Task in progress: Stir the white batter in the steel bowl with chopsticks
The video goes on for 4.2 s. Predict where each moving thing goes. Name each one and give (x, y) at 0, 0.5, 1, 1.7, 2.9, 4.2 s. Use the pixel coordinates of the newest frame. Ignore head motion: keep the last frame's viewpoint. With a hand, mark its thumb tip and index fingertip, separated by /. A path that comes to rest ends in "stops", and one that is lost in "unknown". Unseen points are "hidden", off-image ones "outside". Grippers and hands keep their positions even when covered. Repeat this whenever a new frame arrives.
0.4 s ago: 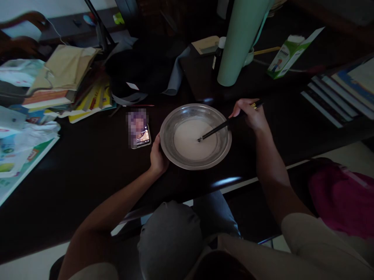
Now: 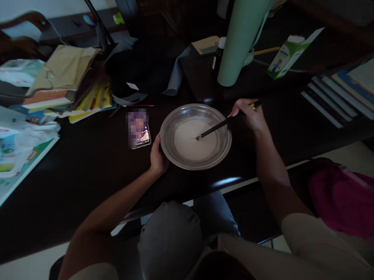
pair of black chopsticks: (228, 121) (225, 125) (219, 126) (221, 125) (219, 125) (223, 120)
right hand: (235, 101)/(231, 116) (230, 107)/(228, 120) (226, 111)/(223, 121) (227, 109)/(225, 120) (226, 110)/(224, 120) (230, 105)/(227, 116)

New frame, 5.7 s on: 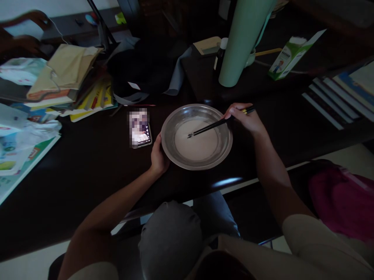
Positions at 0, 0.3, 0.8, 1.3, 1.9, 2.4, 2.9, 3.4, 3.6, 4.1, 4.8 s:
right hand: (229, 109)/(226, 119) (227, 112)/(225, 122) (231, 106)/(228, 117) (235, 104)/(232, 118) (227, 111)/(224, 120) (233, 104)/(230, 116) (232, 106)/(230, 119) (228, 112)/(226, 122) (236, 103)/(231, 117) (231, 109)/(227, 121) (234, 104)/(231, 118)

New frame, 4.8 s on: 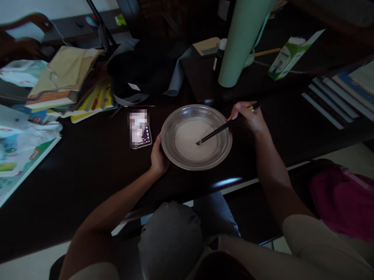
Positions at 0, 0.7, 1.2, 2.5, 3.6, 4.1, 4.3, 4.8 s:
pair of black chopsticks: (228, 124) (227, 121) (228, 124) (220, 127) (224, 126) (220, 125) (228, 124) (221, 126)
right hand: (234, 104)/(230, 118) (233, 104)/(230, 117) (234, 105)/(231, 119) (227, 112)/(225, 122) (229, 109)/(227, 121) (227, 112)/(225, 121) (234, 104)/(230, 119) (228, 111)/(225, 121)

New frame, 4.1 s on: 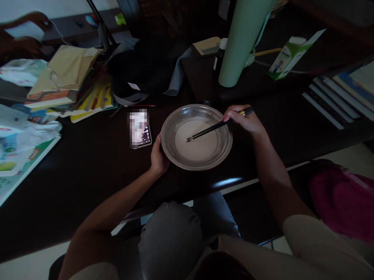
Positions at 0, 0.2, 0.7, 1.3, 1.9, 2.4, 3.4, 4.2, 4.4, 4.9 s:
pair of black chopsticks: (220, 125) (229, 124) (221, 126) (228, 121) (220, 125) (224, 121) (222, 127) (224, 128) (225, 120) (229, 123)
right hand: (227, 112)/(225, 121) (234, 104)/(231, 119) (228, 111)/(225, 121) (234, 104)/(231, 117) (227, 111)/(224, 120) (231, 106)/(228, 117) (228, 110)/(225, 121) (229, 110)/(227, 122) (232, 105)/(229, 117) (234, 104)/(230, 118)

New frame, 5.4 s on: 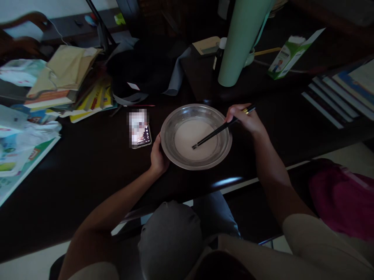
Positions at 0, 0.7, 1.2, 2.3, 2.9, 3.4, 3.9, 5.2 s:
right hand: (229, 109)/(227, 121) (233, 103)/(230, 118) (227, 110)/(225, 122) (232, 105)/(231, 119) (228, 107)/(226, 117) (234, 102)/(231, 116) (230, 108)/(227, 120) (230, 106)/(227, 117)

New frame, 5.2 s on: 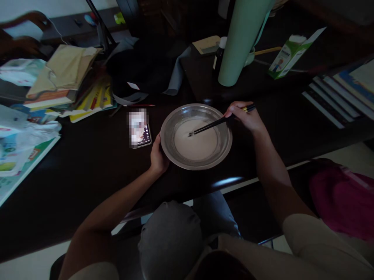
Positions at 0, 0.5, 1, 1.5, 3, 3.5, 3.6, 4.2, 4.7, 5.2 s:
pair of black chopsticks: (222, 121) (229, 120) (228, 124) (221, 125) (222, 125) (225, 120) (231, 122) (221, 122) (229, 121) (223, 126)
right hand: (230, 106)/(227, 117) (235, 101)/(232, 115) (233, 104)/(231, 118) (228, 109)/(226, 120) (228, 110)/(226, 120) (233, 104)/(230, 116) (236, 101)/(233, 116) (229, 109)/(226, 118) (234, 103)/(231, 117) (228, 108)/(226, 121)

